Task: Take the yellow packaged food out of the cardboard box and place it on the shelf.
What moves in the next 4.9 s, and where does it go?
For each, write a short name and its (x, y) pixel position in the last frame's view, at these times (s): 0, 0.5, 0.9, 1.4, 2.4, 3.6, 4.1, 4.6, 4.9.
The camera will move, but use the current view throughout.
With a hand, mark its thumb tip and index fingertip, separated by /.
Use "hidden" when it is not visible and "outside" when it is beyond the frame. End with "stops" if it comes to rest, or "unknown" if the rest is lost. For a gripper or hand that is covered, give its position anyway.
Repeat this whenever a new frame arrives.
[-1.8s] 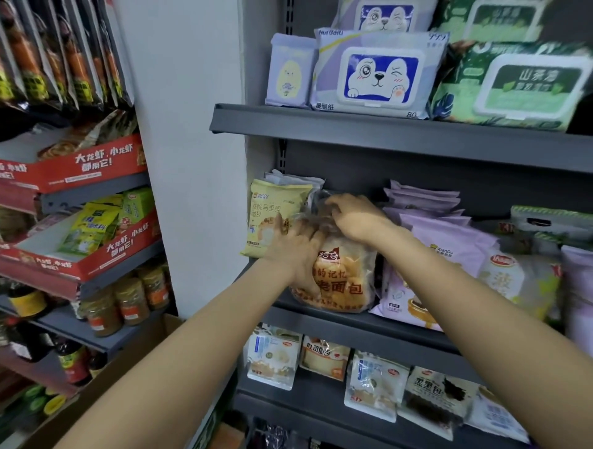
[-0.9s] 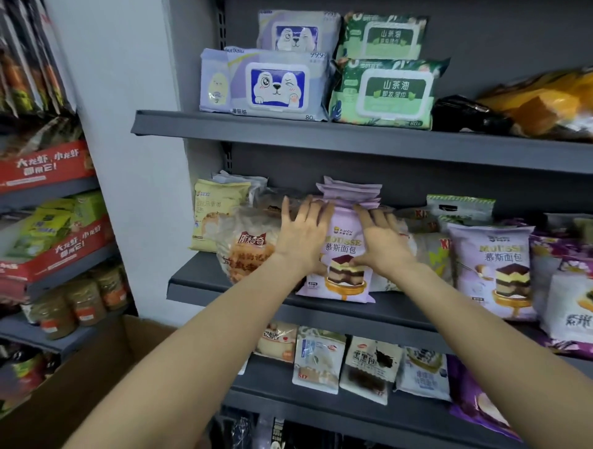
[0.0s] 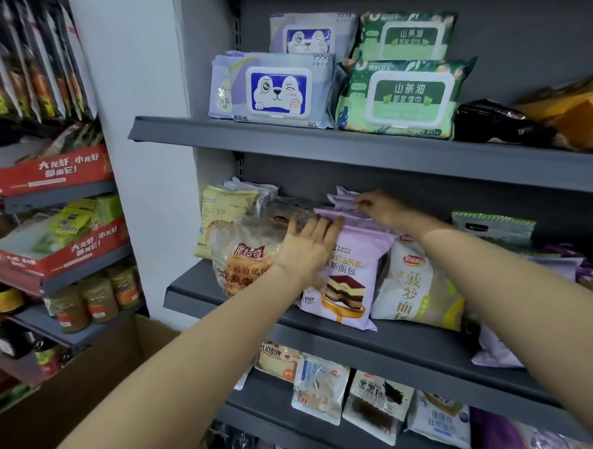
K17 pineapple bread pack: (419, 287) (419, 287) (419, 287) (419, 287) (419, 287) (419, 287) (434, 284) (432, 282) (429, 280)
lilac mousse bread pack: (519, 319) (519, 319) (519, 319) (519, 319) (519, 319) (542, 318) (529, 314) (524, 292) (522, 289)
left hand: (324, 278)/(338, 211) (324, 278)/(338, 212) (321, 281)/(334, 217) (321, 280)/(335, 217) (333, 272)/(340, 208) (380, 309)/(400, 252) (420, 333)/(442, 275) (433, 301)/(460, 248) (435, 302)/(460, 250)
right hand: (358, 205)/(352, 212) (344, 211)/(344, 221) (352, 210)/(354, 217) (339, 207)/(347, 216) (345, 216)/(343, 208) (466, 283)/(484, 220) (492, 312)/(518, 258) (467, 327)/(510, 271) (493, 350)/(513, 267)

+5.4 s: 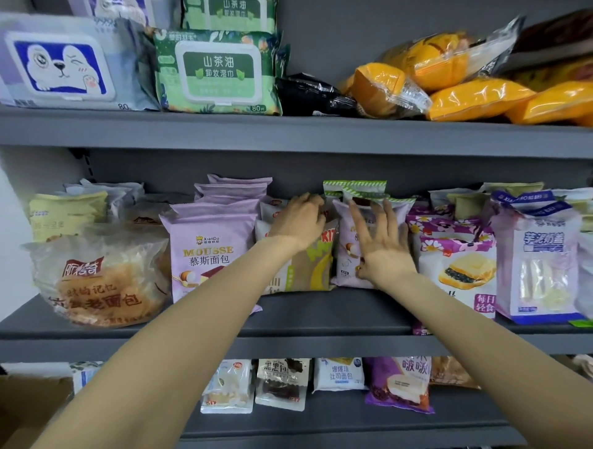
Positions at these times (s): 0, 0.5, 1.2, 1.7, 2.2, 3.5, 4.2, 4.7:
purple-and-white rice bread pack: (458, 278) (458, 278) (458, 278) (458, 278) (451, 284) (450, 271) (443, 271) (465, 272)
left hand: (319, 212)/(320, 200) (326, 193)/(330, 198) (344, 192)/(342, 196) (342, 192)/(349, 187) (446, 271)/(405, 229) (447, 288)/(401, 225) (405, 274)/(389, 208) (447, 253)/(458, 214)
right hand: (356, 262)/(358, 199) (347, 255)/(353, 188) (350, 252)/(350, 200) (356, 235)/(361, 196) (469, 235)/(464, 209) (425, 222)/(431, 215) (452, 279)/(439, 214) (480, 256)/(496, 202)

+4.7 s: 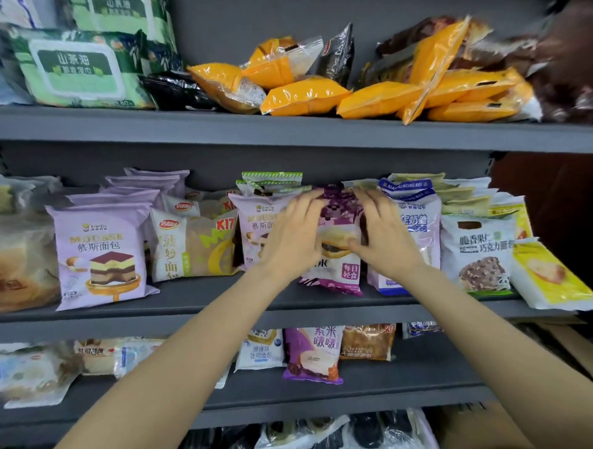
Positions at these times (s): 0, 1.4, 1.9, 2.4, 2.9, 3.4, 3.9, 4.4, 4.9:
blue-trimmed taro bread pack: (410, 236) (406, 234) (395, 235) (395, 231) (413, 235) (413, 232) (413, 238) stops
white chocolate-nut bread pack: (479, 255) (479, 255) (479, 255) (479, 255) (467, 258) (452, 251) (459, 248) (466, 251) (461, 247)
left hand: (311, 235)/(322, 199) (386, 186)/(379, 186) (378, 180)/(374, 169) (385, 240)/(377, 186) (433, 241)/(434, 183) (462, 275)/(468, 210) (462, 274)/(462, 207) (489, 261)/(475, 196) (517, 265)/(517, 216)
right hand: (344, 237)/(358, 188) (386, 242)/(403, 190) (385, 268)/(394, 214) (397, 256)/(390, 194) (452, 241)/(466, 195) (481, 284)/(484, 215) (469, 281)/(482, 211) (486, 245)/(488, 192) (537, 272)/(553, 232)

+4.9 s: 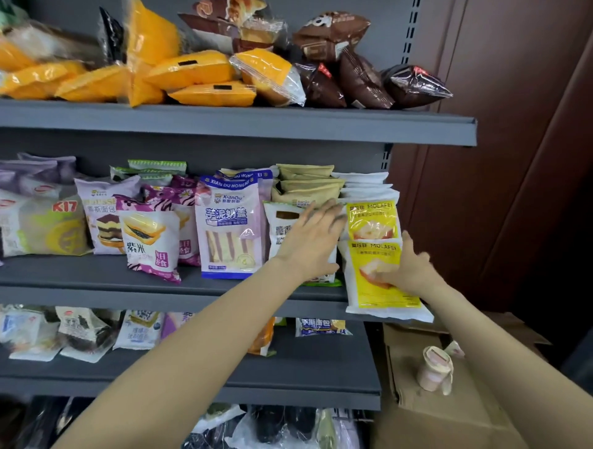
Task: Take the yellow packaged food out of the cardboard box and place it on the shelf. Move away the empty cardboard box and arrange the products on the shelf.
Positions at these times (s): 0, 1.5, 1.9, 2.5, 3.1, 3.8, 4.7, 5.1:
white chocolate-nut bread pack: (301, 243) (291, 242) (291, 242) (291, 242) (306, 244) (316, 246) hidden hidden
yellow toast pack: (382, 278) (385, 233) (381, 226) (385, 232) (385, 230) (393, 234) hidden hidden
left hand: (337, 264)/(343, 211) (350, 256)/(371, 200) (359, 223)/(367, 186) (367, 216)/(374, 178) (308, 267)/(320, 193) (243, 227)/(243, 217) outside outside
right hand: (367, 274)/(406, 232) (370, 257)/(411, 209) (362, 249)/(397, 210) (376, 222)/(401, 167) (352, 257)/(350, 196) (282, 229)/(271, 219) outside outside

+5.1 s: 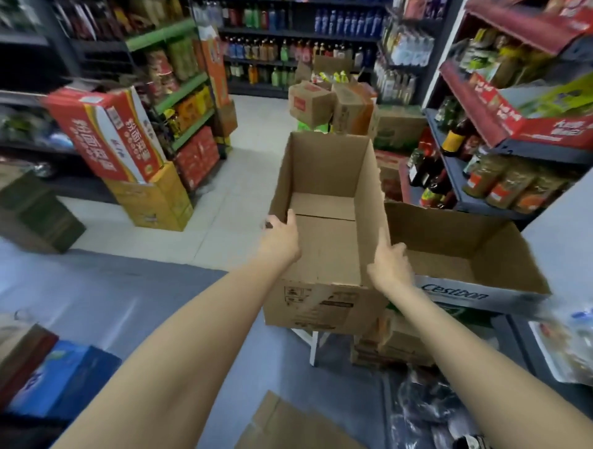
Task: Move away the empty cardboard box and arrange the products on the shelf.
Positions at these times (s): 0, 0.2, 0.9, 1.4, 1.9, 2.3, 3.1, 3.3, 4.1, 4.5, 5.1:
brown cardboard box: (326, 231) (316, 200) outside outside outside outside outside stops
white-and-green cardboard box: (459, 264) (459, 264) (459, 264) (459, 264) (459, 264) (459, 264) (459, 264) (459, 264) (445, 259) (444, 260) (446, 266)
left hand: (292, 247)/(286, 209) (276, 234)/(272, 220) (100, 240)/(97, 235) outside outside outside (189, 207)/(189, 211) (288, 216)/(290, 220) (399, 221)/(404, 219) (401, 217)/(412, 218) (397, 225)/(411, 231)
right hand: (372, 263)/(387, 228) (366, 252)/(367, 251) (136, 210)/(136, 217) outside outside (11, 313)/(3, 317) (212, 223)/(213, 224) (318, 235)/(317, 233) (406, 237)/(409, 238) (424, 238)/(421, 236) (416, 246)/(419, 251)

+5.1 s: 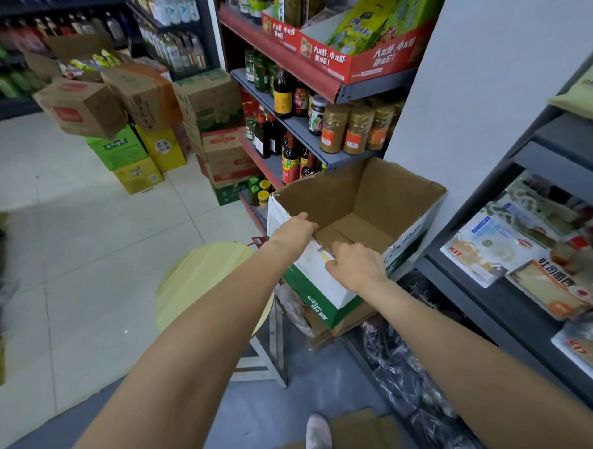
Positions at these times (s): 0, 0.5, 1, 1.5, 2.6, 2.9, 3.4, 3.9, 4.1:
white-and-green cardboard box: (354, 236) (352, 243) (359, 250) (361, 242) (25, 346) outside hidden hidden hidden
left hand: (296, 236)/(313, 230) (312, 256)/(316, 256) (317, 238)/(319, 235) (313, 217)/(318, 217) outside unknown
right hand: (334, 254)/(339, 255) (336, 278)/(337, 273) (347, 259)/(349, 267) (344, 231)/(346, 240) outside outside unknown

